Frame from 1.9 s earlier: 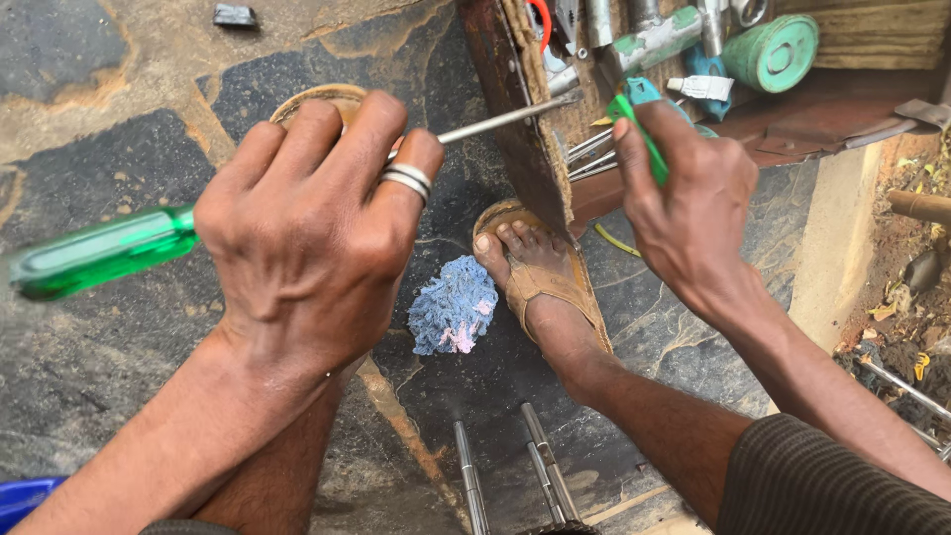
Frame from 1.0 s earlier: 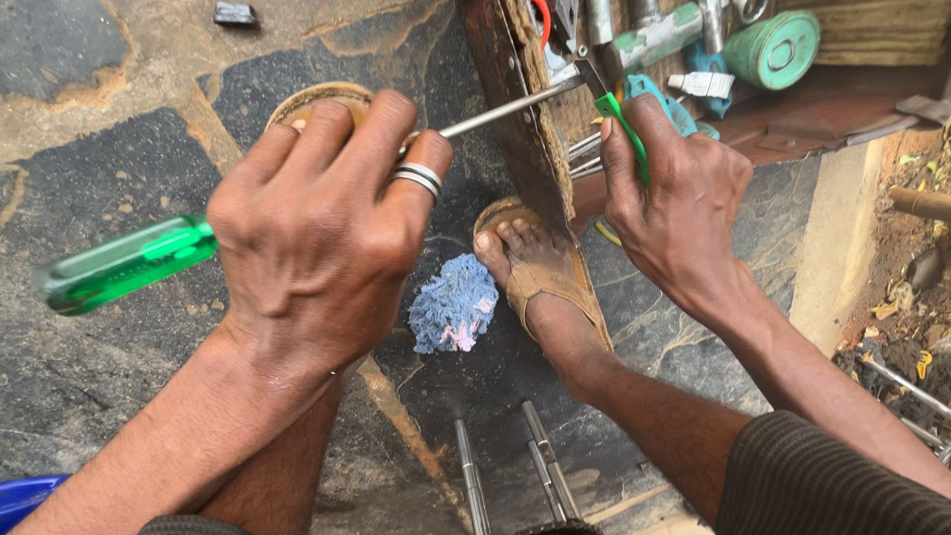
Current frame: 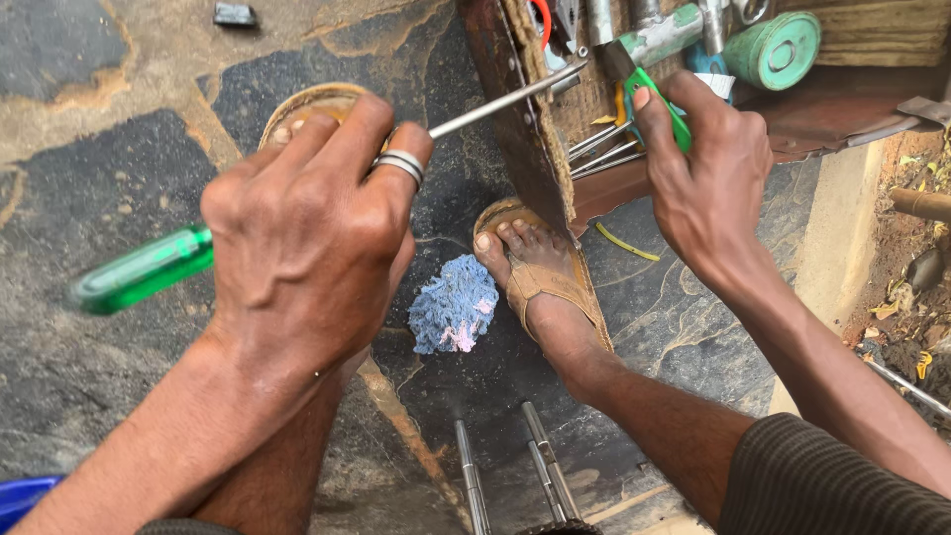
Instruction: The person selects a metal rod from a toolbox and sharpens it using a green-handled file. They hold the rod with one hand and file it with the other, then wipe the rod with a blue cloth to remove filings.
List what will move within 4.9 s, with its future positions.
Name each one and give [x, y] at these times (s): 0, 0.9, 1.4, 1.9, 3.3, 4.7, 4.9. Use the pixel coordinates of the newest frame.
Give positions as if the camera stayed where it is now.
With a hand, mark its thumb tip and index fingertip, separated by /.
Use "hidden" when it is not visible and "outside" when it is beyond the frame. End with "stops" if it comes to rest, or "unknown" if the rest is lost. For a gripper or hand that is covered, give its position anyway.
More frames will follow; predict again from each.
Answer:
green-handled screwdriver: [330, 178] [342, 179] [344, 179] [338, 177] [331, 186] [303, 171] [298, 170]
small green-handled blade: [648, 92] [617, 88] [627, 77] [648, 85] [651, 81] [638, 145] [603, 145]
left hand: [379, 169]/[403, 133] [376, 153]/[402, 124] [370, 177]/[389, 124] [372, 168]/[383, 132] [384, 167]/[374, 138] [349, 147]/[337, 150] [350, 145]/[324, 150]
right hand: [647, 83]/[649, 120] [618, 102]/[612, 102] [633, 110]/[625, 99] [642, 110]/[636, 82] [661, 99]/[624, 120] [654, 151]/[654, 165] [615, 152]/[631, 170]

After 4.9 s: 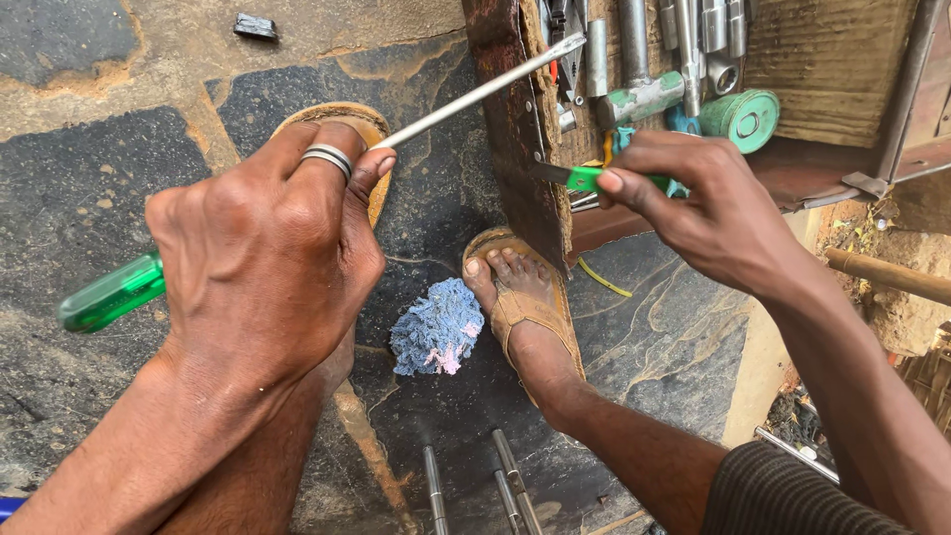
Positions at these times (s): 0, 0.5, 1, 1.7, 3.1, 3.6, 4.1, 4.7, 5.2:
green-handled screwdriver: [324, 177] [334, 177] [326, 182] [273, 214] hidden [374, 186] [459, 302] [533, 211] [521, 254]
small green-handled blade: [594, 180] [573, 153] [605, 152] [573, 211] [613, 197] [792, 71] [542, 231] [583, 179] [565, 228]
left hand: [379, 158]/[350, 160] [388, 165]/[360, 160] [382, 165]/[354, 160] [309, 206]/[292, 201] unknown
right hand: [607, 187]/[617, 204] [577, 149]/[592, 187] [613, 155]/[613, 180] [569, 227]/[570, 217] [614, 193]/[603, 178] [741, 141]/[722, 94] [541, 313]/[531, 255] [579, 233]/[577, 194] [562, 273]/[559, 242]

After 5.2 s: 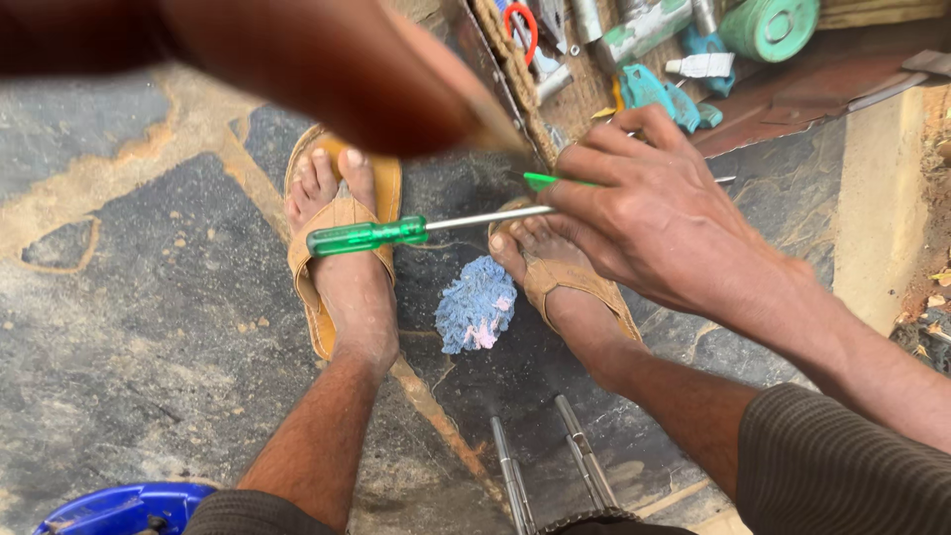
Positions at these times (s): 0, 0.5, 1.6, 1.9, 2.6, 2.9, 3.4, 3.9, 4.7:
green-handled screwdriver: [513, 214] [531, 221] [544, 221] [544, 220] [555, 209] [551, 208] [439, 210] [431, 220] [426, 215]
small green-handled blade: [550, 181] [561, 188] [576, 187] [575, 186] [578, 178] [578, 175] [753, 40] [631, 144] [627, 148]
left hand: [371, 182]/[330, 130] [372, 203]/[350, 147] [367, 221]/[355, 155] [374, 210]/[357, 152] [356, 169]/[311, 165] [435, 182]/[364, 121] [407, 240]/[394, 234] [401, 245]/[396, 231] [398, 239]/[394, 226]
right hand: [553, 225]/[548, 197] [579, 238]/[561, 202] [580, 243]/[564, 203] [581, 242]/[565, 204] [590, 226]/[575, 193] [593, 219]/[574, 189] [721, 109]/[716, 83] [640, 150]/[629, 129] [620, 153]/[619, 156]

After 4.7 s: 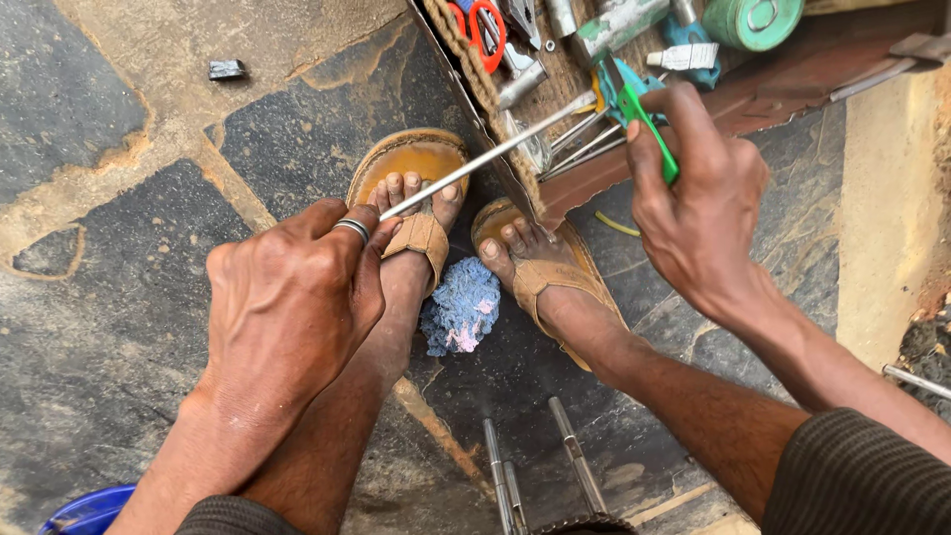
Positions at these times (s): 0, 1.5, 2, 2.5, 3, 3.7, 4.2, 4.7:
green-handled screwdriver: [409, 202] [439, 200] [438, 203] [439, 204] [433, 209] [435, 210] [436, 213] [441, 206]
small green-handled blade: [639, 119] [566, 146] [560, 123] [562, 127] [599, 88] [581, 98] [579, 113] [559, 139]
left hand: [377, 231]/[373, 215] [420, 232]/[438, 266] [423, 228]/[416, 289] [412, 240]/[426, 249] [404, 242]/[421, 239] [406, 239]/[422, 247] stops
right hand: [631, 125]/[630, 128] [567, 157]/[569, 149] [561, 141]/[566, 136] [563, 138]/[570, 141] [586, 114]/[587, 125] [587, 111]/[588, 132] [590, 109]/[597, 139] [583, 127]/[584, 145]

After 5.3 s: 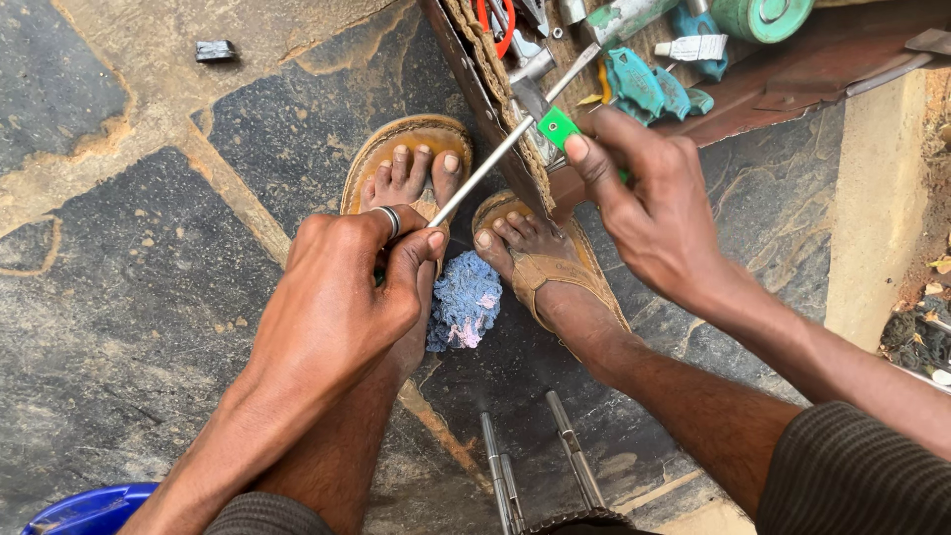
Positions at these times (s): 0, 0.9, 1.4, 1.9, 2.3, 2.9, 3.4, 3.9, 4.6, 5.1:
green-handled screwdriver: [444, 213] [441, 208] [446, 159] [425, 161] [335, 109] [293, 228] [330, 199] stops
small green-handled blade: [566, 135] [567, 173] [533, 208] [509, 228] [539, 240] [599, 179] [627, 154] [633, 150] [656, 255] [663, 187]
roll of black electrical tape: hidden hidden hidden hidden hidden hidden hidden hidden [254, 229] [292, 197]
left hand: [422, 241]/[426, 252] [418, 239]/[429, 238] [501, 191]/[493, 170] [476, 170]/[475, 170] [386, 121]/[402, 104] [301, 244]/[302, 256] [371, 169]/[351, 126] [438, 244]/[466, 159] [123, 89]/[287, 133] [375, 295]/[323, 107]
right hand: [585, 138]/[583, 150] [590, 183]/[581, 198] [549, 223]/[519, 218] [522, 259]/[499, 246] [553, 263]/[532, 250] [608, 212]/[587, 186] [636, 187]/[620, 171] [639, 182]/[625, 170] [671, 281]/[660, 267] [647, 268]/[630, 238]

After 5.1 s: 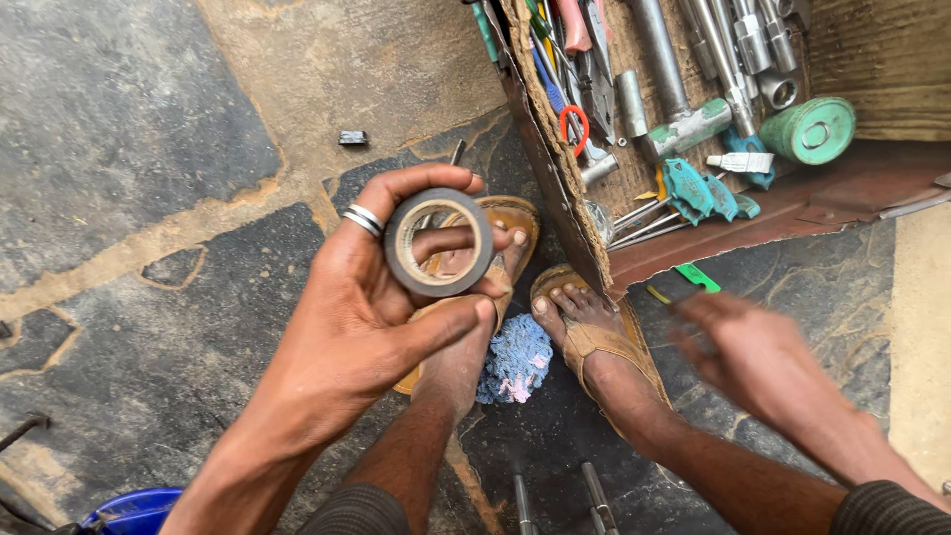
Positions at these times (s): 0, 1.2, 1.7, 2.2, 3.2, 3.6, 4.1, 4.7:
green-handled screwdriver: [453, 159] [453, 159] [453, 159] [453, 159] [386, 240] [385, 223] [417, 267] [454, 318]
blue and pink cloth rag: [514, 360] [545, 378] [516, 379] [516, 378] [527, 405] [575, 259] [481, 316] [592, 337]
roll of black electrical tape: [438, 242] [469, 257] [543, 135] hidden hidden hidden hidden hidden
left hand: [485, 315]/[465, 188] [499, 305]/[485, 217] [585, 178]/[532, 83] outside [361, 295]/[362, 285] [354, 288]/[326, 292] [435, 316]/[439, 253] [393, 340]/[371, 288]
right hand: [680, 345]/[665, 317] [571, 376]/[522, 359] [548, 408]/[508, 365] [547, 403]/[508, 366] [565, 413]/[493, 373] [585, 291]/[549, 268] [512, 321]/[483, 254] [621, 347]/[597, 306]

